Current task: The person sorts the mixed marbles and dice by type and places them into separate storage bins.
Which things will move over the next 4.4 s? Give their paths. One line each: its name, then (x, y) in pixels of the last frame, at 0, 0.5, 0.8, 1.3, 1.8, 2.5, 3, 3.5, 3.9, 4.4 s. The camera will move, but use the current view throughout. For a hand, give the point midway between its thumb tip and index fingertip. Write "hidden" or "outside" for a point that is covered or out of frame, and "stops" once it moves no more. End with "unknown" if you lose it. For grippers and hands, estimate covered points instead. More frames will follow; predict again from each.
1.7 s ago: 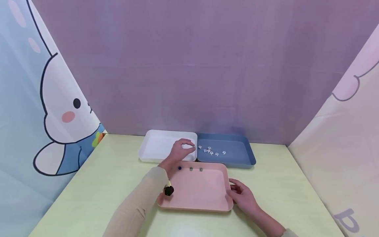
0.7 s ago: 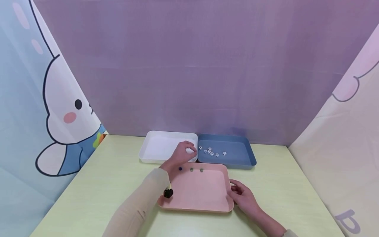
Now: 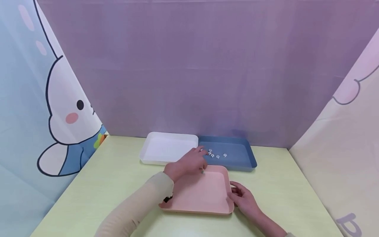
green glass marble: (202, 172) hidden hidden hidden (205, 166) (196, 155) (195, 153) (196, 151) hidden hidden
left hand: (202, 171) (200, 173) (201, 171) (201, 172) (203, 169) (195, 157) (194, 154) (195, 152) (195, 152) (195, 156)

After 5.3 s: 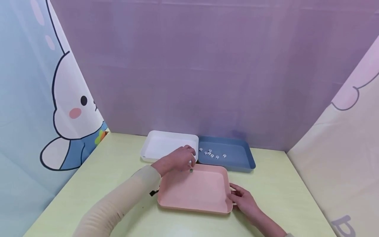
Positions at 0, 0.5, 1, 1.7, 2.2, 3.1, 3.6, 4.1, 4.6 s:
green glass marble: (191, 170) hidden hidden hidden (194, 164) (196, 155) stops
left hand: (191, 167) (189, 172) (188, 169) (190, 171) (192, 165) (196, 157) stops

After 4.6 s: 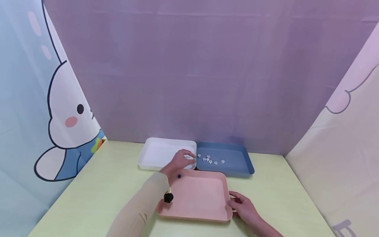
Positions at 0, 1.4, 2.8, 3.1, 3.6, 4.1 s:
dark blue marble: (179, 176) (179, 176) (179, 176) (179, 176) (182, 176) (190, 169)
left hand: (195, 160) (189, 163) (178, 175) (178, 175) (182, 177) (189, 171)

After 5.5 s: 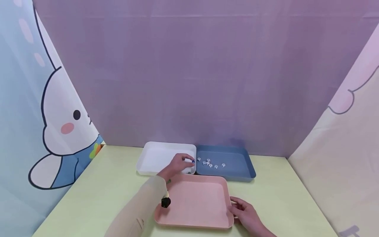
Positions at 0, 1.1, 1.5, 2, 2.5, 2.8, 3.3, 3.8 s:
dark blue marble: (193, 161) (192, 171) stops
left hand: (194, 163) (189, 171) (178, 176) (166, 179) (167, 180) (167, 181) (168, 179) (171, 183)

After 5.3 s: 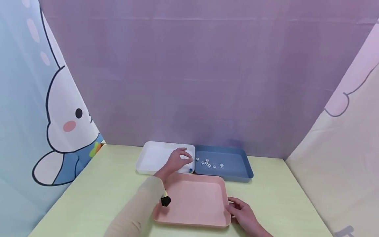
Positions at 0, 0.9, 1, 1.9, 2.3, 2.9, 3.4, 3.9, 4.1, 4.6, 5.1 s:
green glass marble: (165, 181) (165, 181) (165, 181) (165, 181) (165, 181) (165, 181) hidden hidden hidden hidden (186, 174)
left hand: (191, 160) (192, 160) (192, 160) (180, 166) (169, 173) (166, 172) (168, 172) (168, 173) (167, 174) (170, 177) (184, 176)

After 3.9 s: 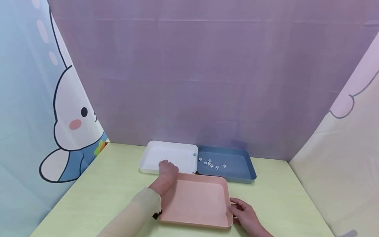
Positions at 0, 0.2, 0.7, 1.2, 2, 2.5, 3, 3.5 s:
green glass marble: hidden hidden hidden (188, 174) (192, 160) (193, 158) (195, 159) hidden
left hand: (170, 173) (170, 173) (172, 177) (186, 176) (191, 160) (192, 159) stops

